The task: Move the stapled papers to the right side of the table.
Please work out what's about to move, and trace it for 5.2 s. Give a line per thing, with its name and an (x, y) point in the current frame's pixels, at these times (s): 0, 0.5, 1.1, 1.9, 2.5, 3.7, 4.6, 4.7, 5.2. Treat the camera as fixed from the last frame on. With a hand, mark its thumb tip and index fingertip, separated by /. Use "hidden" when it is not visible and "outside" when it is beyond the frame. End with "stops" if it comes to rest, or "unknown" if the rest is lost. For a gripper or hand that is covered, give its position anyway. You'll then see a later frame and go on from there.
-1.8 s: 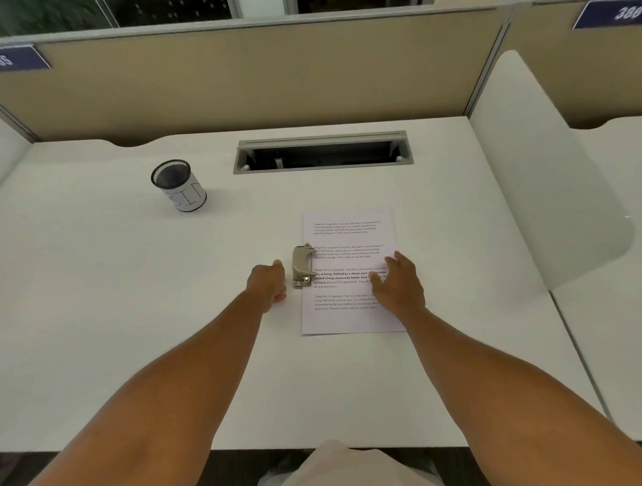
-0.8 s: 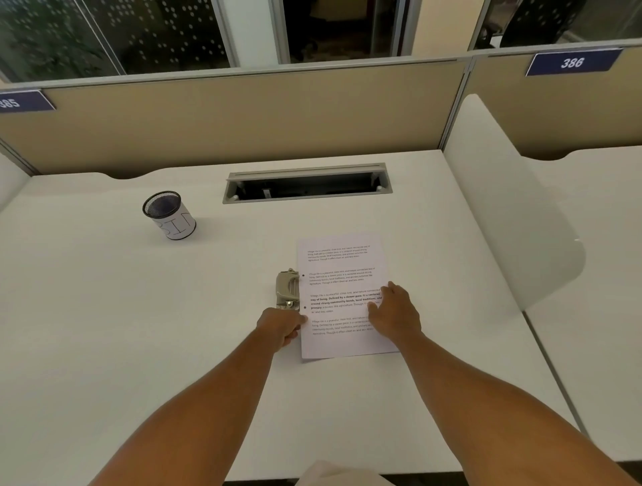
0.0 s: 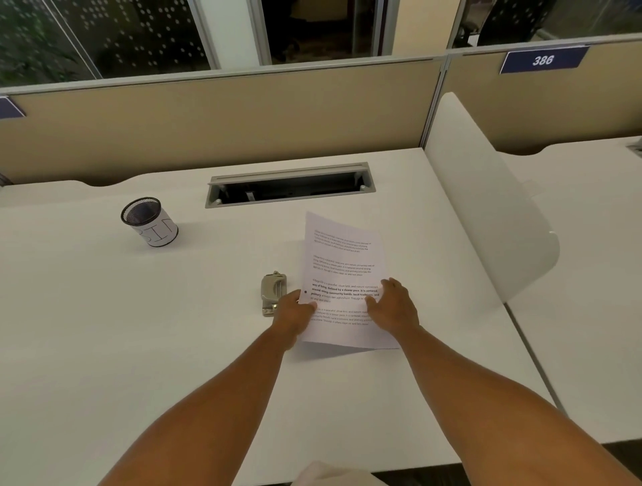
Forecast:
printed white paper sheets: (344, 283) (343, 255) (343, 249) (339, 247) (346, 248) (414, 232) (413, 227) stops
left hand: (314, 304)/(315, 295) (305, 287)/(308, 277) (301, 269)/(303, 270) (292, 251)/(298, 256) (294, 243)/(297, 243) (377, 231)/(377, 228) (382, 230)/(373, 219) (384, 234)/(377, 218) (389, 238)/(384, 221)
right hand: (369, 295)/(382, 282) (379, 268)/(397, 268) (386, 259)/(385, 254) (384, 254)/(382, 250) (391, 254)/(389, 248) (462, 234)/(460, 223) (443, 228)/(449, 218) (437, 231)/(442, 221) (438, 233)/(442, 226)

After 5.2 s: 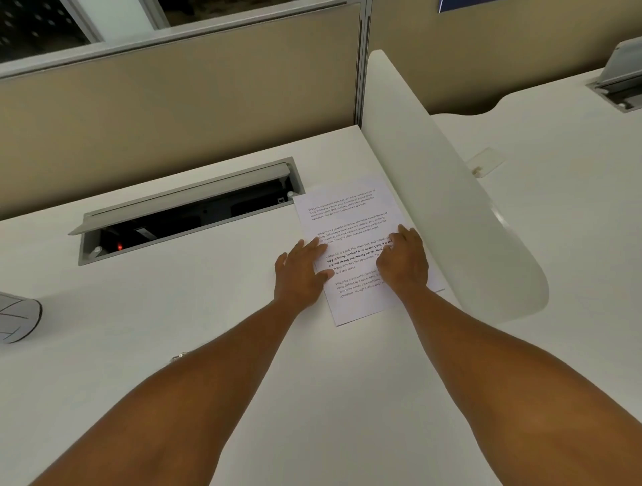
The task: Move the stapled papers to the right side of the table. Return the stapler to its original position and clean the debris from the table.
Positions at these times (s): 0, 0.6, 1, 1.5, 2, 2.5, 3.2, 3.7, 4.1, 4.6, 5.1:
metal hole punch (stapler): (179, 358) (179, 358) (179, 358) (179, 358) (179, 358) (194, 374) (188, 379) (94, 388) (34, 409) (28, 415) (21, 419)
left hand: (330, 267)/(321, 242) (321, 265)/(307, 239) (284, 278)/(267, 250) (207, 316)/(191, 287) (160, 368)/(150, 350) (159, 381)/(168, 387) (158, 379)/(160, 410) (40, 399)/(58, 406) outside outside outside
right hand: (390, 249)/(394, 234) (366, 245)/(376, 230) (320, 263)/(336, 237) (254, 306)/(270, 271) (227, 352)/(238, 319) (217, 375)/(222, 342) (217, 381)/(222, 349) (216, 380)/(220, 346) (212, 378)/(217, 344) (209, 377)/(217, 343) (213, 373)/(217, 346)

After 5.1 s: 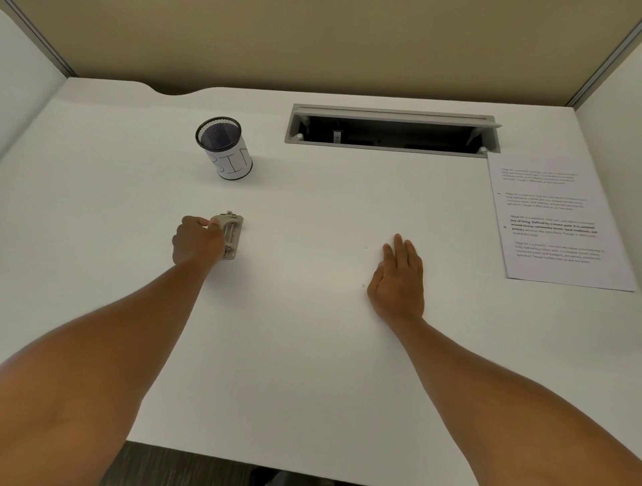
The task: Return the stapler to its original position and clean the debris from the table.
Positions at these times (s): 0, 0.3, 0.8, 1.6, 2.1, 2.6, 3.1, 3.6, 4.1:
left hand: (210, 221)/(205, 227) (251, 220)/(242, 217) (335, 253)/(336, 252) (356, 281)/(357, 272) (369, 281)/(362, 280) (358, 277)/(359, 285) (330, 252)/(331, 257) (299, 205)/(297, 213) (233, 144)/(237, 160)
right hand: (385, 266)/(389, 248) (378, 260)/(377, 258) (369, 247)/(369, 246) (371, 259)/(369, 251) (381, 253)/(375, 257) (384, 250)/(377, 251) (381, 250)/(371, 252) (331, 210)/(323, 210) (252, 142)/(248, 148)

